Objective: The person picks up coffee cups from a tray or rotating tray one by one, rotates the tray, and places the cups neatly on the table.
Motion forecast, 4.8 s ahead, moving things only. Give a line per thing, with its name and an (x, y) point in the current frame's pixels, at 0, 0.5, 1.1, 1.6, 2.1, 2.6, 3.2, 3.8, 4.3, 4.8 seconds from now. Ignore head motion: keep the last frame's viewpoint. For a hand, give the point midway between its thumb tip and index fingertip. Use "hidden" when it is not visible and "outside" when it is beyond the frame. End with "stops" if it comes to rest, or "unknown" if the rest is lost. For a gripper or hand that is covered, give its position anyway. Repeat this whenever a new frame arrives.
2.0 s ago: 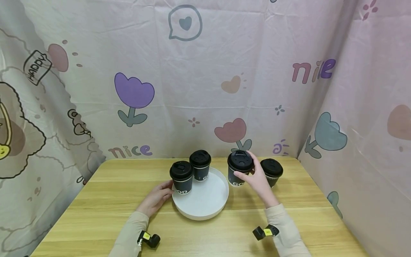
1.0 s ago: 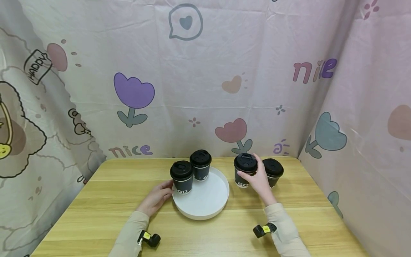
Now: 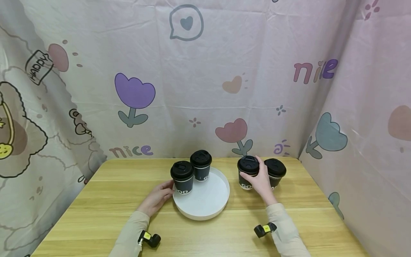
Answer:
black lidded coffee cup: (247, 172) (252, 171) (256, 171) (253, 174) (254, 174) stops
right hand: (246, 165) (251, 165) (255, 165) (252, 167) (252, 166) (253, 164) (248, 164) (249, 166) (249, 169) (252, 170)

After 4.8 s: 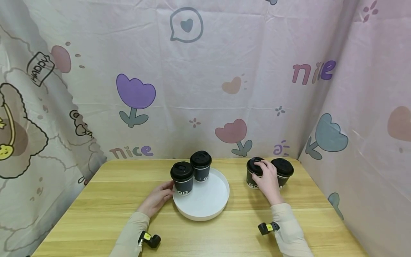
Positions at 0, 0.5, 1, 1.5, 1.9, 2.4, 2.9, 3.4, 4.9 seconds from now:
right hand: (251, 170) (251, 166) (242, 164) (233, 168) (227, 174) (223, 181) stops

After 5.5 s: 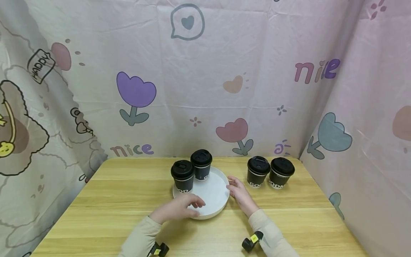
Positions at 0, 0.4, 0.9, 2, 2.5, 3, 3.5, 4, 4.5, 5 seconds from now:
black lidded coffee cup: (202, 164) (202, 164) (202, 164) (205, 165) (206, 165) (206, 165) (208, 166) (211, 167) (214, 169) (214, 169)
black lidded coffee cup: (183, 176) (183, 176) (183, 176) (185, 174) (185, 173) (185, 173) (187, 171) (189, 169) stops
left hand: (197, 212) (195, 218) (194, 219) (189, 220) (194, 215) (198, 221) (194, 221) (188, 219) (197, 216) (198, 220)

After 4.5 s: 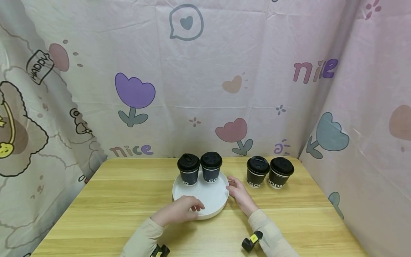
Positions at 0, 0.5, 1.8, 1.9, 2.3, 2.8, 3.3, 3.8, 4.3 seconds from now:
black lidded coffee cup: (211, 167) (211, 167) (211, 167) (211, 167) (211, 167) (217, 172) (219, 175) stops
black lidded coffee cup: (189, 169) (189, 169) (189, 169) (189, 169) (189, 169) (197, 166) (200, 165) stops
left hand: (196, 216) (198, 220) (195, 216) (198, 217) (202, 221) (196, 221) (190, 221) (195, 219) (200, 222)

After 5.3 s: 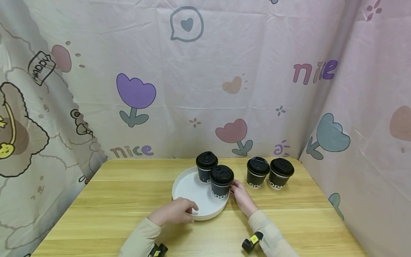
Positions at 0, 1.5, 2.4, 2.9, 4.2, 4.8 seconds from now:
left hand: (191, 220) (167, 177) (170, 186) stops
right hand: (225, 186) (224, 186) (225, 184) (235, 169) (219, 176) (219, 176)

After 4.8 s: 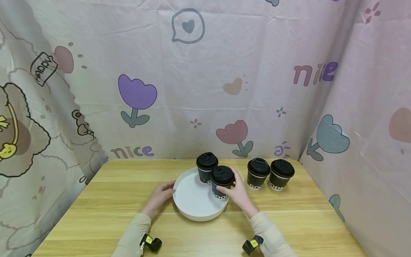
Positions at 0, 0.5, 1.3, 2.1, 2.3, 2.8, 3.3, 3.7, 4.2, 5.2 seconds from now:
black lidded coffee cup: (222, 183) (225, 178) (236, 172) (252, 176) (258, 177) (269, 181) (279, 185) (283, 189) (287, 193) (289, 193)
right hand: (219, 177) (223, 173) (235, 166) (252, 170) (258, 172) (269, 173) (280, 178) (284, 184) (288, 187) (293, 187)

